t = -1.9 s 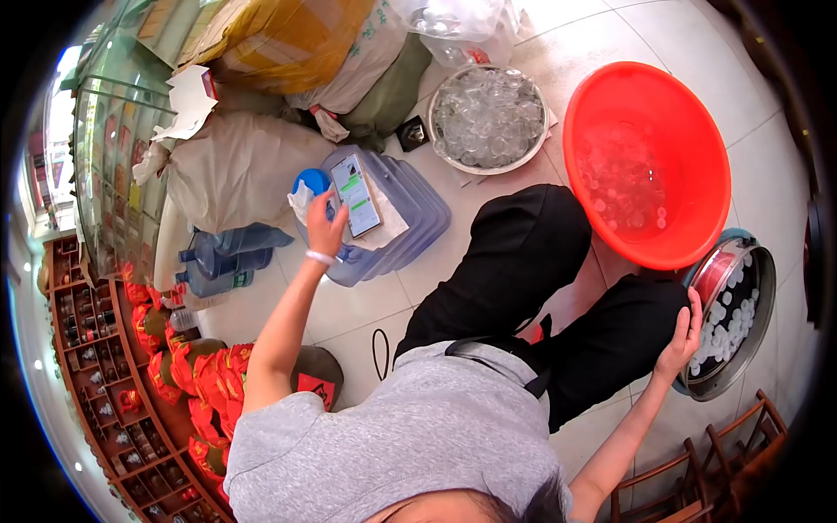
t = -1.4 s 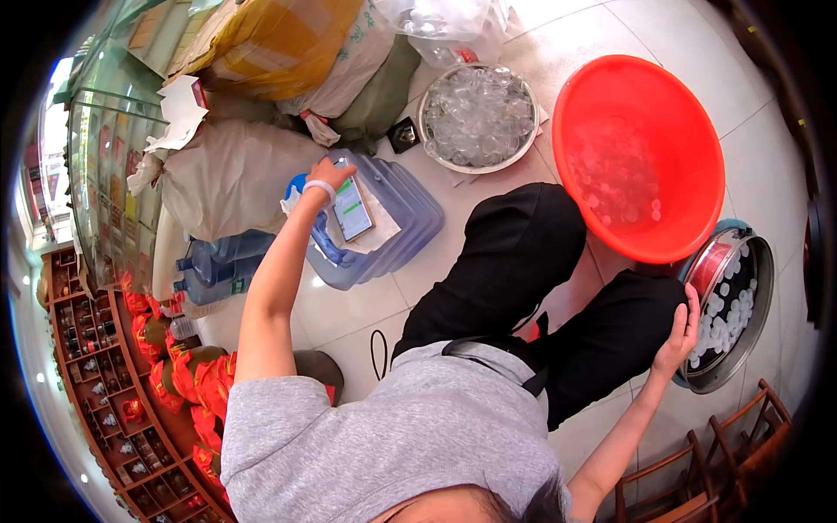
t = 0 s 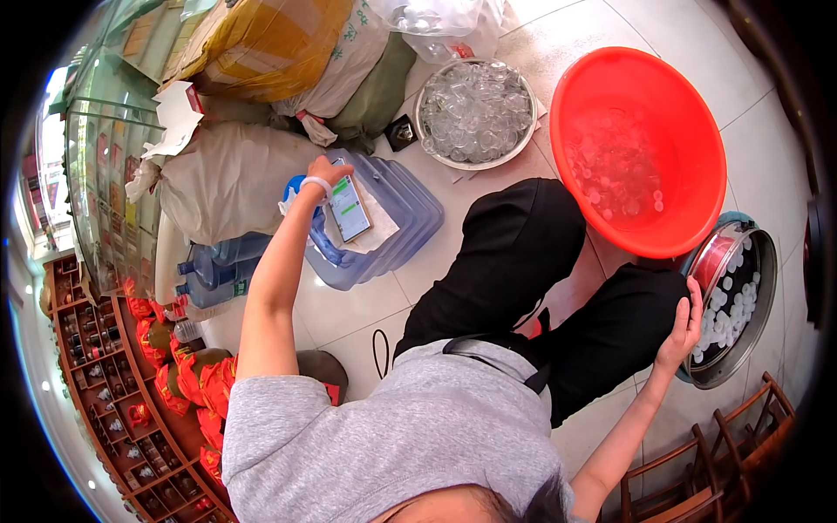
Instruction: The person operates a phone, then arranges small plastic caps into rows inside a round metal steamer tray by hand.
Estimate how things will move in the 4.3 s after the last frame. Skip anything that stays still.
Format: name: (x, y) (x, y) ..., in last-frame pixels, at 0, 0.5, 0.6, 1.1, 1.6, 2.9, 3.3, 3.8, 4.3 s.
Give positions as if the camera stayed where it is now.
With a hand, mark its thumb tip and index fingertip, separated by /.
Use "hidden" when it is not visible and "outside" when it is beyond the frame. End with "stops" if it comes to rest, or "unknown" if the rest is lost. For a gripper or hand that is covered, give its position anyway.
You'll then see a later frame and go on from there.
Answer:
left hand: (350, 171)/(330, 169) (349, 167)/(330, 172) (349, 167)/(330, 171) (325, 177)/(309, 168) (353, 202)/(348, 193) (476, 320)/(459, 267) (469, 317)/(452, 268) (458, 305)/(448, 260) (642, 316)/(660, 302)

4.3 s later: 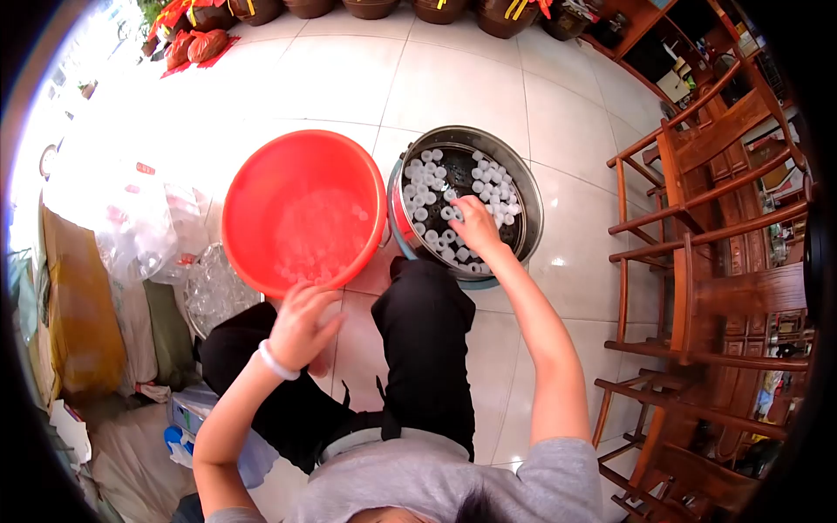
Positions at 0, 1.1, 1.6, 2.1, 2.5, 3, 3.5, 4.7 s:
left hand: (334, 319)/(332, 298) (355, 286)/(355, 274) stops
right hand: (453, 225)/(454, 207) (437, 220)/(440, 206) (463, 207)/(466, 198) (456, 217)/(462, 203) (449, 201)/(449, 187) (443, 202)/(444, 191) (446, 203)/(451, 187) (465, 169)/(467, 163)

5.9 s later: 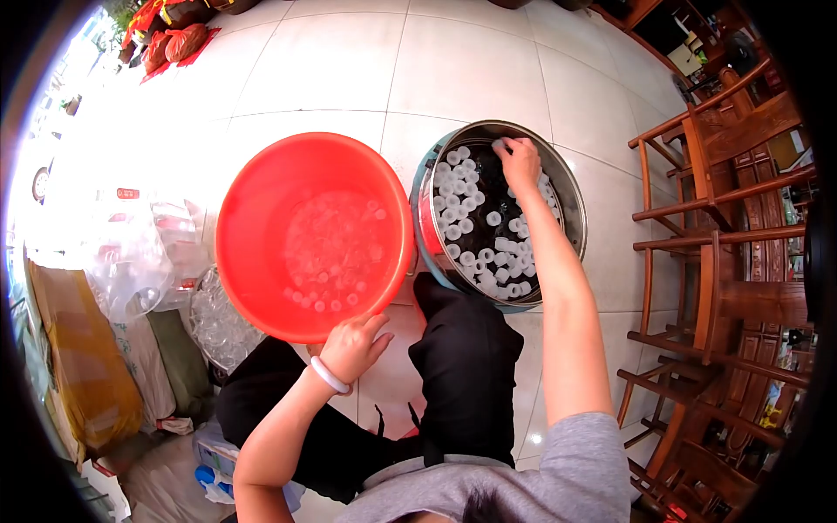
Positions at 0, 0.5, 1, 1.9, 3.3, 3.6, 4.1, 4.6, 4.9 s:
small translucent plastic cap: (500, 145) (482, 151) hidden hidden hidden hidden hidden hidden hidden
small translucent plastic cap: hidden hidden hidden hidden hidden (534, 166) (517, 175) (493, 158) (486, 152)
right hand: (497, 149)/(504, 140) (482, 154)/(486, 144) (500, 158)/(501, 149) (517, 187)/(515, 176) (492, 166)/(489, 160) (533, 164)/(535, 161) (513, 169)/(519, 165) (494, 158)/(496, 150) (496, 151)/(494, 143)

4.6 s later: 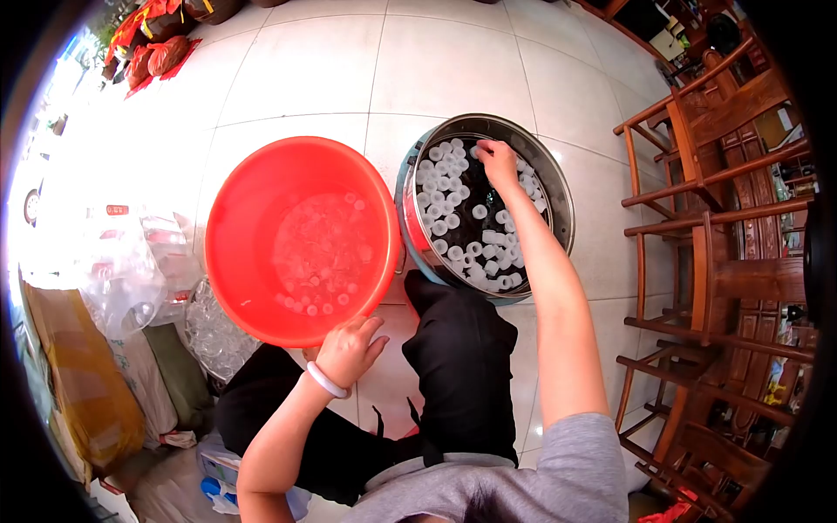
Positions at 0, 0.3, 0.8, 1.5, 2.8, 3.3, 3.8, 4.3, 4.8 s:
small translucent plastic cap: hidden hidden (495, 182) (477, 157) stops
small translucent plastic cap: hidden hidden hidden hidden (513, 162) (512, 161) (484, 173) (493, 178) (483, 180)
right hand: (476, 151)/(478, 143) (479, 144)/(476, 137) (491, 185)/(498, 174) (477, 166)/(480, 151) (474, 180)/(482, 171) (512, 169)/(515, 155) (484, 180)/(487, 168) (487, 182)/(499, 178) (477, 189)/(488, 178)

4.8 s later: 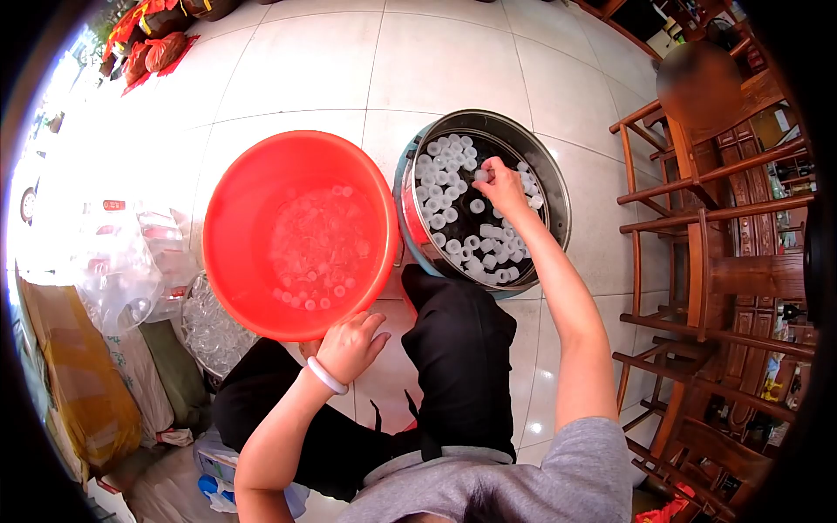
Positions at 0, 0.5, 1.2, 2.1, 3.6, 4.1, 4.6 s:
small translucent plastic cap: (477, 205) (477, 205) (477, 205) (477, 206) (461, 202) (461, 202) hidden
small translucent plastic cap: (481, 175) (470, 179) (463, 175) hidden hidden hidden hidden
small translucent plastic cap: hidden hidden (487, 163) (473, 175) stops
right hand: (475, 184)/(486, 172) (474, 178)/(479, 172) (486, 167)/(491, 156) (476, 213)/(482, 198) (478, 194)/(481, 182) (478, 214)/(482, 207) (468, 215)/(471, 207)

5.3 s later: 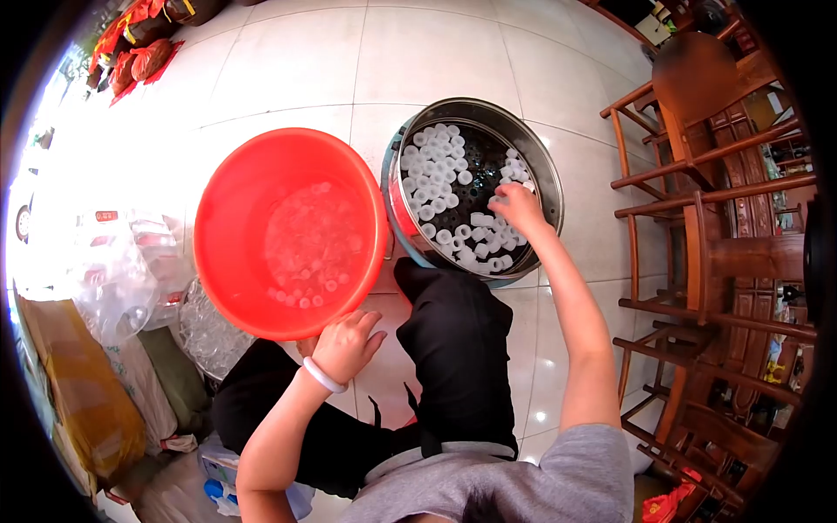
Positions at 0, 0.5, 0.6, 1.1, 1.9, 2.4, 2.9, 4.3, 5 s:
small translucent plastic cap: (496, 201) (471, 192) (469, 193) (457, 189) stops
small translucent plastic cap: hidden hidden hidden (511, 154) (510, 157) (474, 171) (483, 171) (477, 161) (464, 129)
right hand: (495, 203)/(499, 195) (471, 201)/(473, 187) (471, 203)/(473, 190) (470, 195)/(474, 183) (501, 174)/(508, 164) (473, 179)/(475, 165) (480, 178)/(481, 160) (476, 168)/(478, 155) (502, 147)/(502, 137)

